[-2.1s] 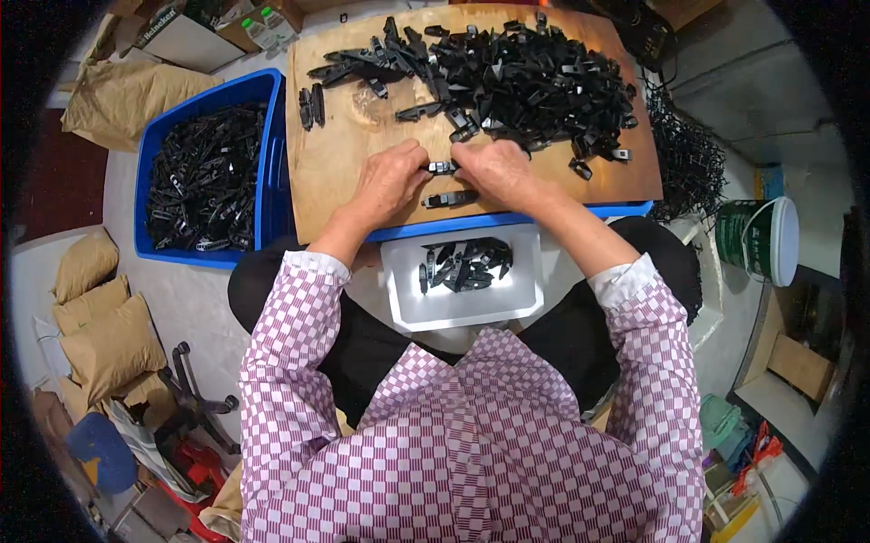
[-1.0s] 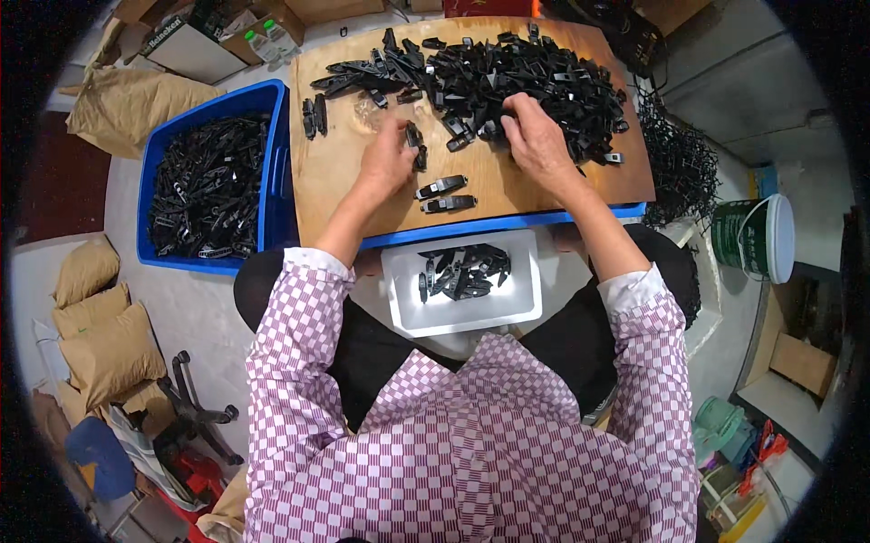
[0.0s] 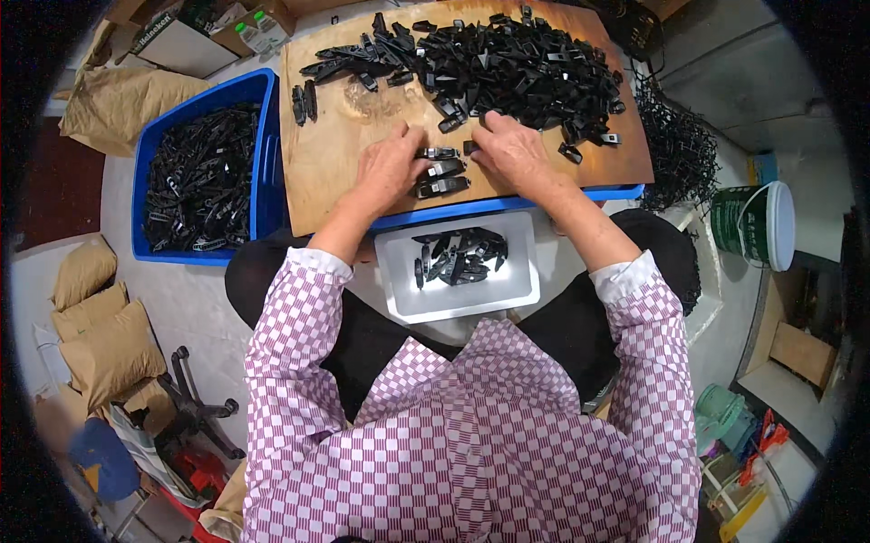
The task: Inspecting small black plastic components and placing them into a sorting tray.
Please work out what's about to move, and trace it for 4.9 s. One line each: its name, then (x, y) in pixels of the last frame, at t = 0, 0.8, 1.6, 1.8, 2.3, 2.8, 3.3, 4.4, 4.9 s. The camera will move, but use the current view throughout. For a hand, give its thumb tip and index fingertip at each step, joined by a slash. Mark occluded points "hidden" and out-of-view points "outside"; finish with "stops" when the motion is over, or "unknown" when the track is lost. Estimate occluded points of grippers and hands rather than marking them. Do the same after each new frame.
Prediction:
left hand: (424, 157)/(423, 144) (424, 151)/(419, 143) (418, 303)/(429, 284) (419, 300)/(431, 277) (417, 297)/(431, 276) (415, 291)/(421, 275) (439, 305)/(444, 287) (404, 49)/(397, 37) (398, 52)/(392, 45)
right hand: (475, 150)/(481, 138) (445, 155)/(456, 147) (455, 298)/(457, 291) (450, 280)/(452, 272) (456, 286)/(456, 279) (451, 284)/(452, 274) (553, 187)/(558, 173) (558, 172)/(551, 155) (555, 171)/(546, 149)

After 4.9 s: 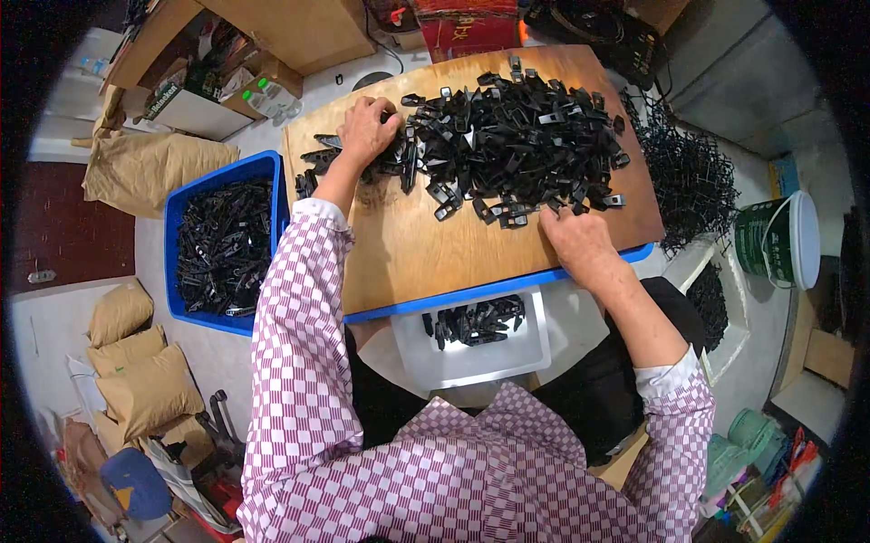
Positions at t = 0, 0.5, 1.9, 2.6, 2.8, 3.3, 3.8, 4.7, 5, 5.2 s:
left hand: (398, 119)/(392, 111) (397, 121)/(391, 114) (432, 203)/(424, 191) (433, 251)/(430, 240) (434, 256)/(429, 249) (438, 264)/(433, 256) (441, 269)/(433, 262) (395, 215)/(391, 207) (414, 225)/(409, 218) (455, 230)/(451, 221)
right hand: (562, 234)/(552, 212) (561, 233)/(555, 220) (504, 235)/(506, 222) (491, 242)/(495, 230) (475, 247)/(484, 236) (480, 256)/(489, 242) (484, 262)/(492, 249) (471, 210)/(470, 199) (472, 212)/(470, 205) (482, 208)/(481, 200)

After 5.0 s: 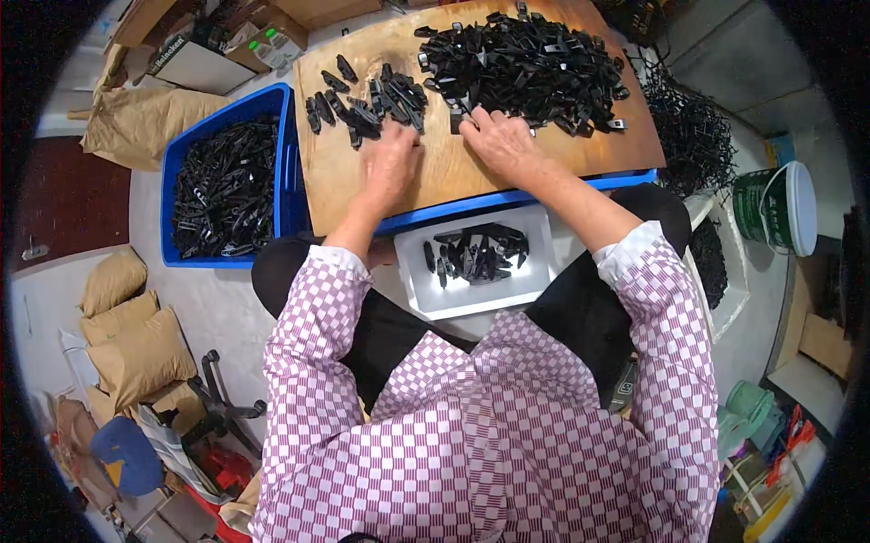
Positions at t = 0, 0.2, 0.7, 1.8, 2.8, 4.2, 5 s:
black plastic clip: hidden hidden hidden (447, 156) (455, 158) (453, 176) (453, 176)
black plastic clip: hidden hidden hidden (419, 102) (419, 102) (436, 147) (441, 153)
left hand: (420, 151)/(416, 144) (462, 154)/(458, 145) (423, 129)/(417, 121) (432, 165)/(434, 152) (434, 160)/(431, 150) (424, 160)/(421, 151) (429, 165)/(427, 156)
right hand: (479, 138)/(477, 132) (489, 134)/(488, 127) (469, 162)/(466, 153) (468, 163)/(475, 149) (451, 139)/(468, 127) (456, 147)/(457, 134) (460, 149)/(468, 138)

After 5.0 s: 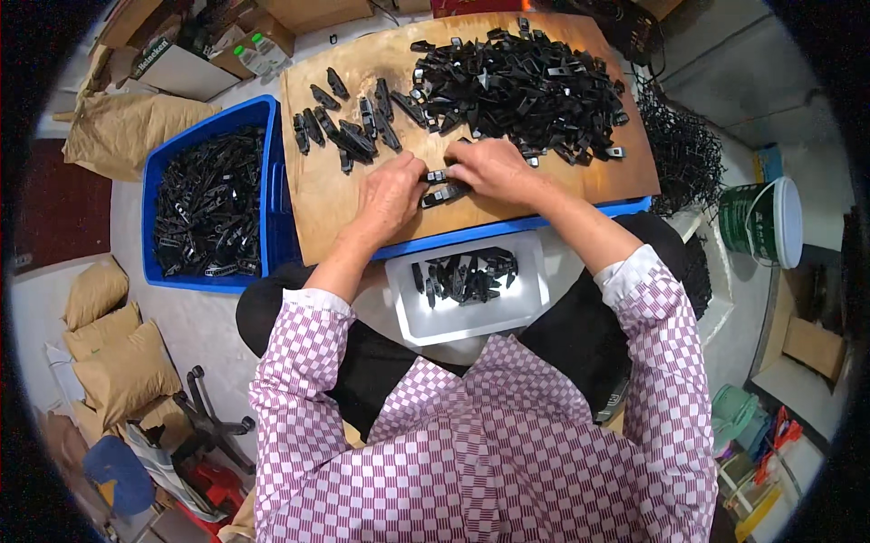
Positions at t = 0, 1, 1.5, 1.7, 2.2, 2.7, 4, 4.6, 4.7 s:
black plastic clip: (435, 176) (441, 188) (440, 185) (447, 184) (451, 184) (455, 250) hidden hidden hidden
black plastic clip: hidden hidden hidden hidden hidden hidden (465, 197) (439, 207) (437, 208)
left hand: (421, 187)/(420, 178) (429, 197)/(428, 188) (427, 193)/(428, 183) (428, 189)/(427, 180) (434, 194)/(434, 183) (443, 265)/(445, 251) (451, 201)/(456, 186) (411, 202)/(409, 191) (413, 203)/(410, 193)
right hand: (454, 172)/(463, 161) (458, 190)/(467, 179) (455, 185)/(463, 172) (466, 177)/(477, 165) (464, 189)/(474, 177) (482, 261)/(484, 248) (476, 186)/(473, 172) (456, 188)/(464, 178) (456, 193)/(464, 183)

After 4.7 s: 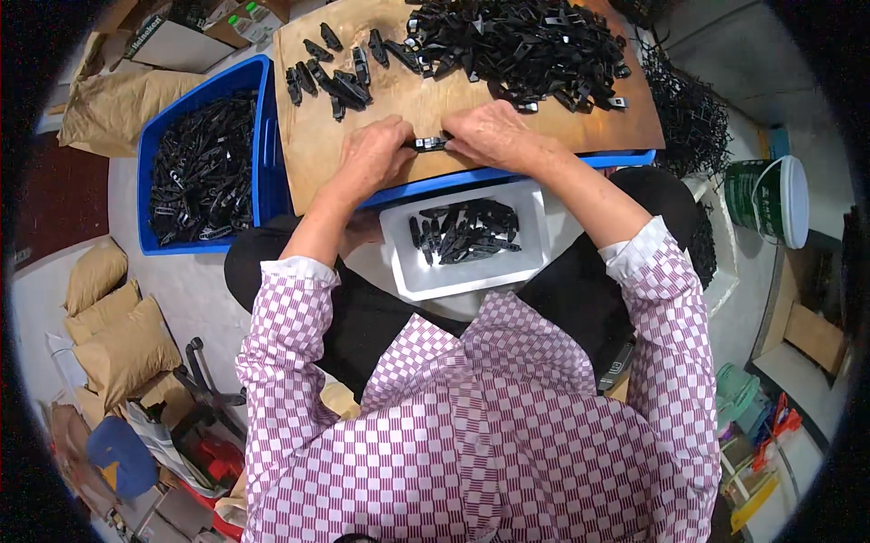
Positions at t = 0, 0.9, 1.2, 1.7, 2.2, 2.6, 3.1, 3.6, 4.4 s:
black plastic clip: (428, 143) (450, 133) stops
black plastic clip: (404, 56) (404, 56) (417, 78) (441, 119) (436, 118) (456, 119) (452, 123) (458, 125) (446, 126)
left hand: (408, 153)/(405, 143) (406, 101)/(405, 85) (408, 84)/(407, 74) (416, 140)/(430, 129) (422, 136)/(428, 116) (431, 133)/(431, 118) unknown
right hand: (453, 142)/(461, 131) (512, 117)/(516, 110) (520, 118)/(515, 110) (490, 118)/(488, 107) (477, 138)/(477, 127) (479, 123)/(486, 113) (476, 118)/(487, 108) (488, 132)/(499, 121) (456, 138)/(465, 127)

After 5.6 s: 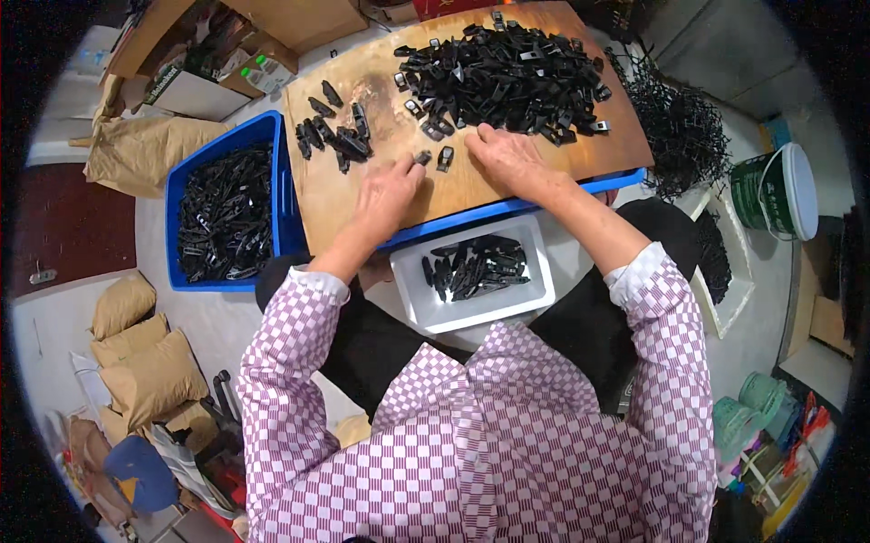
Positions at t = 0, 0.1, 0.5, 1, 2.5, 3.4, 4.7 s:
black plastic clip: (421, 159) (423, 166) (426, 185) (432, 189) (431, 198) stops
black plastic clip: hidden hidden hidden hidden hidden (440, 165) (451, 187)
black plastic clip: hidden hidden hidden hidden (361, 140) (361, 140) (392, 142)
left hand: (406, 183)/(408, 177) (412, 188)/(414, 174) (412, 194)/(407, 185) (425, 195)/(423, 186) (370, 168)/(359, 159) (427, 172)/(425, 160) (388, 153)/(384, 143)
right hand: (480, 154)/(480, 147) (472, 153)/(472, 145) (479, 173)/(482, 161) (461, 188)/(470, 175) (463, 158)/(459, 151) (460, 164)/(470, 152) (452, 136)/(451, 127)

